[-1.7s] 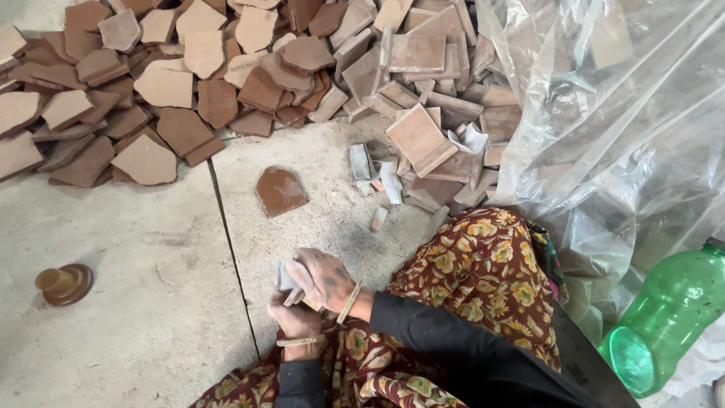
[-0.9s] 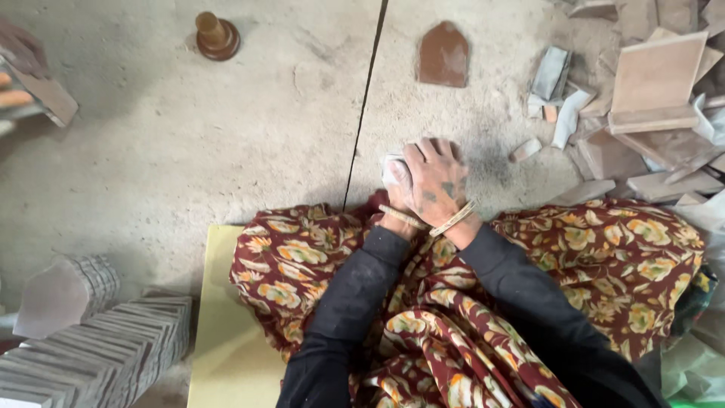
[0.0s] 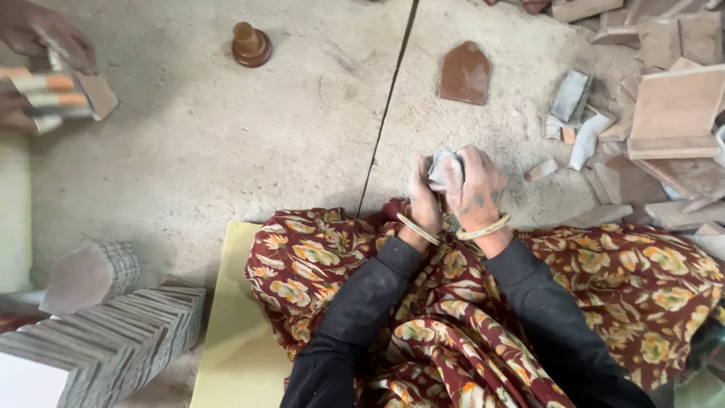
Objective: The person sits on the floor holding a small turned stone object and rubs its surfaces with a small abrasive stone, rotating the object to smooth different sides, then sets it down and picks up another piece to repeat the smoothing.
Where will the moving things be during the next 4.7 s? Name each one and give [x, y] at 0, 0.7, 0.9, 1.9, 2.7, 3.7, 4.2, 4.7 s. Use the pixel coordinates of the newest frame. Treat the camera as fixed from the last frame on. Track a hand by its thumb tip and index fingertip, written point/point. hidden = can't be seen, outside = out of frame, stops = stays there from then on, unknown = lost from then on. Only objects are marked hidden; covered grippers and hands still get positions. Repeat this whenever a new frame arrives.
brown turned stone knob: [439, 193] [440, 181] [441, 190] hidden [421, 195] [446, 195] [461, 201] [471, 223]
grey abrasive sanding block: [442, 168] [469, 155] [497, 161] [516, 214] [450, 183] [484, 209] [499, 209] [492, 205]
left hand: [416, 159]/[439, 155] [403, 149]/[452, 156] [391, 142]/[441, 151] [466, 238]/[464, 210] [412, 176]/[428, 174] [433, 164]/[444, 165] [476, 224]/[465, 175] [487, 254]/[486, 210]
right hand: [450, 157]/[460, 159] [480, 139]/[474, 153] [509, 143]/[495, 151] [523, 203]/[521, 202] [444, 187]/[451, 182] [481, 199]/[489, 191] [494, 206]/[495, 200] [484, 208]/[490, 202]

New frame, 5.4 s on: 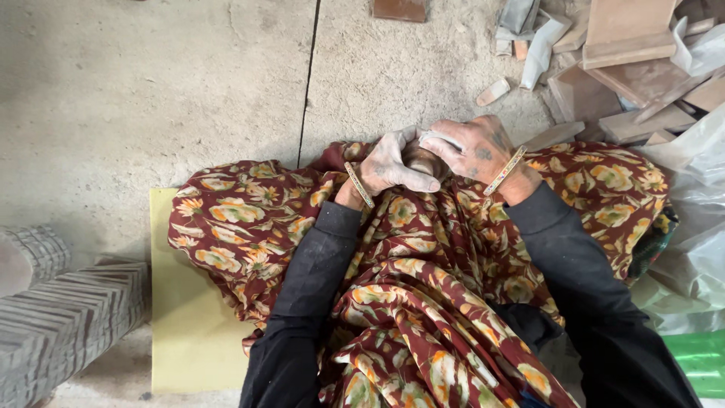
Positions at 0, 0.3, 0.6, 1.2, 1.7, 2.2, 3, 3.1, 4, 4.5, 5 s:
brown turned stone knob: [421, 161] [404, 135] [402, 135] [396, 121] [405, 142] [397, 141] [382, 111] [389, 113] [407, 148] [405, 139] [401, 146]
grey abrasive sanding block: [435, 138] [444, 143] [442, 132] [436, 138] [429, 120] [430, 120] [433, 130] [446, 134] [438, 124] [445, 124] [432, 121]
left hand: [432, 187]/[435, 146] [420, 158]/[412, 113] [416, 155]/[411, 115] [393, 131]/[382, 97] [406, 158]/[406, 124] [406, 158]/[397, 110] [380, 126]/[363, 90] [392, 129]/[371, 94] [411, 164]/[419, 130] [399, 143]/[407, 109] [400, 152]/[391, 108]
right hand: [428, 143]/[435, 139] [435, 138]/[435, 134] [425, 122]/[431, 126] [425, 131]/[434, 134] [417, 118]/[424, 115] [416, 123]/[417, 114] [420, 122]/[437, 109] [437, 117]/[454, 105] [414, 123]/[424, 120] [429, 113]/[437, 107] [413, 119]/[425, 121]

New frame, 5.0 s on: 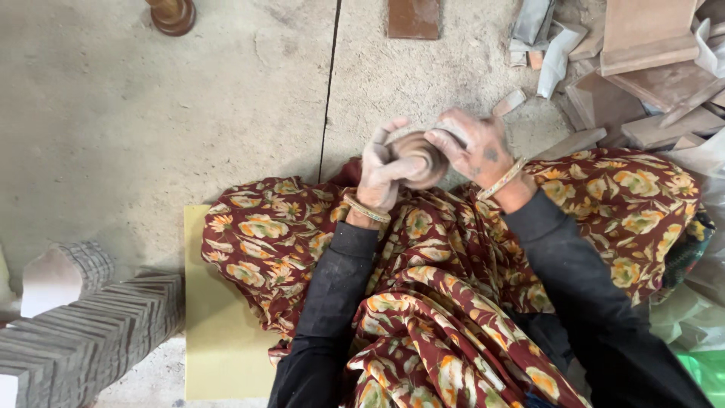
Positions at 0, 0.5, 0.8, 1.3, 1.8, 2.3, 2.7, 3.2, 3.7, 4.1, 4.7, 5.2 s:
brown turned stone knob: [418, 159] [443, 172] [416, 151] [419, 144] [438, 176] [412, 140] [437, 165] stops
grey abrasive sanding block: [449, 134] [435, 131] [452, 141] [470, 147] [442, 146] [479, 179] [452, 131] [443, 120] [448, 119] [448, 121] hidden hidden
left hand: [418, 165]/[407, 123] [447, 189]/[439, 157] [409, 155]/[408, 120] [421, 167]/[405, 115] [442, 205]/[449, 167] [428, 169]/[410, 115] [448, 189]/[436, 139] [445, 191]/[431, 148] [444, 186]/[429, 145] [443, 190]/[434, 147] [451, 193]/[442, 143] [450, 191]/[439, 149]
right hand: [429, 133]/[441, 134] [427, 135]/[436, 126] [434, 132]/[441, 131] [451, 137]/[464, 141] [428, 146]/[437, 137] [479, 150]/[482, 136] [436, 119]/[440, 124] [433, 111]/[430, 128] [430, 108]/[426, 135] [429, 104]/[421, 131] [437, 116]/[435, 131] [443, 112]/[435, 136]

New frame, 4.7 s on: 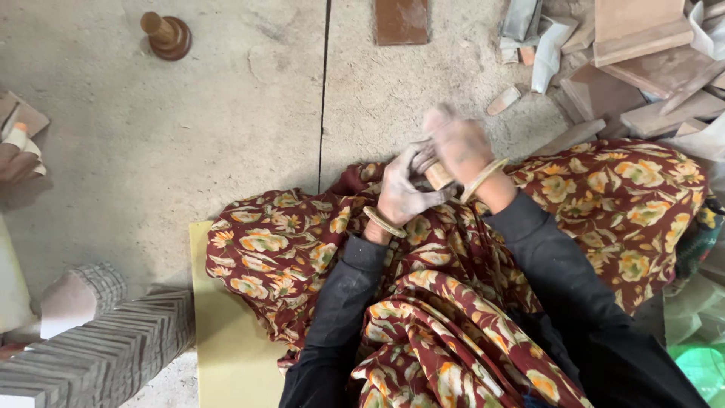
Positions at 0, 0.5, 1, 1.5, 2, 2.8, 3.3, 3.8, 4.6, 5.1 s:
brown turned stone knob: [436, 171] [437, 171] [433, 177] [432, 172] [428, 158] [423, 185] [420, 183] [402, 177] [386, 159] [397, 171]
left hand: [451, 194]/[439, 145] [450, 192]/[437, 151] [449, 194]/[437, 152] [446, 189]/[435, 146] [411, 170]/[418, 128] [422, 146]/[432, 157] [408, 147]/[418, 152] [400, 142]/[410, 150] [368, 128]/[379, 141] [381, 131]/[394, 135]
right hand: [433, 118]/[432, 132] [437, 114]/[431, 138] [422, 129]/[430, 142] [429, 121]/[429, 135] [438, 133]/[422, 152] [421, 128]/[423, 117] [411, 123]/[405, 110] [404, 134]/[398, 113] [403, 125]/[400, 111] [403, 125]/[404, 98]

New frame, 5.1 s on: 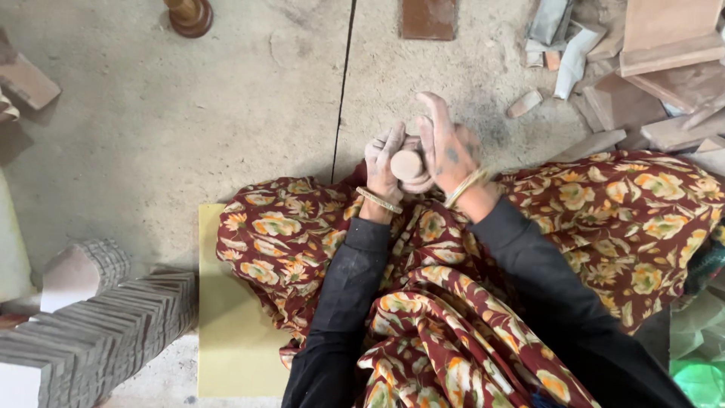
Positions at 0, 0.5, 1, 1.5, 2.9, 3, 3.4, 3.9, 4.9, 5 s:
brown turned stone knob: [410, 168] [416, 166] [393, 140] [396, 128] [390, 133] [393, 136] [403, 133] [407, 147] [397, 142] [405, 145]
grey abrasive sanding block: hidden hidden [442, 192] [476, 148] [409, 131] [411, 126] [442, 129] [426, 133] [420, 132] [422, 124]
left hand: [398, 126]/[410, 132] [405, 127]/[416, 137] [362, 113]/[389, 108] [359, 106]/[384, 93] [360, 116]/[389, 113] [362, 112]/[392, 110] [365, 107]/[404, 98] [383, 118]/[411, 117] [364, 120]/[398, 115] [369, 119]/[404, 114]
right hand: [421, 121]/[424, 94] [418, 120]/[407, 93] [453, 128]/[460, 112] [470, 132]/[473, 117] [403, 157]/[404, 118] [402, 156]/[401, 118] [420, 154]/[422, 124] [423, 160]/[415, 128] [408, 160]/[407, 123] [413, 156]/[408, 120]

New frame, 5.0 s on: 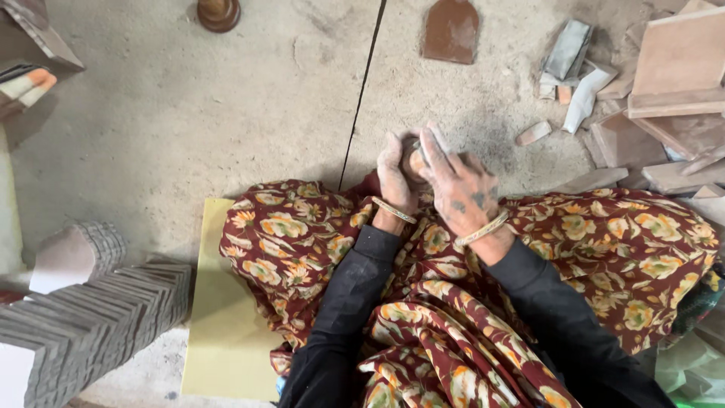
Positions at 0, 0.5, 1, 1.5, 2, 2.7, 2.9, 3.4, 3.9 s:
brown turned stone knob: [415, 161] [410, 159] [405, 162] [417, 169] [402, 157] [412, 162] [418, 155] [425, 161] [417, 144]
grey abrasive sanding block: [434, 142] [483, 149] [420, 166] [430, 152] [421, 158] [429, 152] [473, 147] [435, 150] [445, 151]
left hand: [382, 132]/[416, 130] [370, 131]/[413, 126] [369, 136]/[401, 142] [388, 138]/[407, 140] [370, 137]/[396, 140] [381, 135]/[408, 134] [380, 133]/[413, 128] [414, 129]/[426, 126] [438, 128]/[430, 124]
right hand: [422, 172]/[421, 136] [477, 151]/[468, 142] [418, 188]/[427, 151] [426, 179]/[433, 144] [416, 186]/[432, 140] [421, 174]/[434, 135] [467, 158]/[461, 138] [431, 174]/[445, 133] [434, 191]/[440, 137]

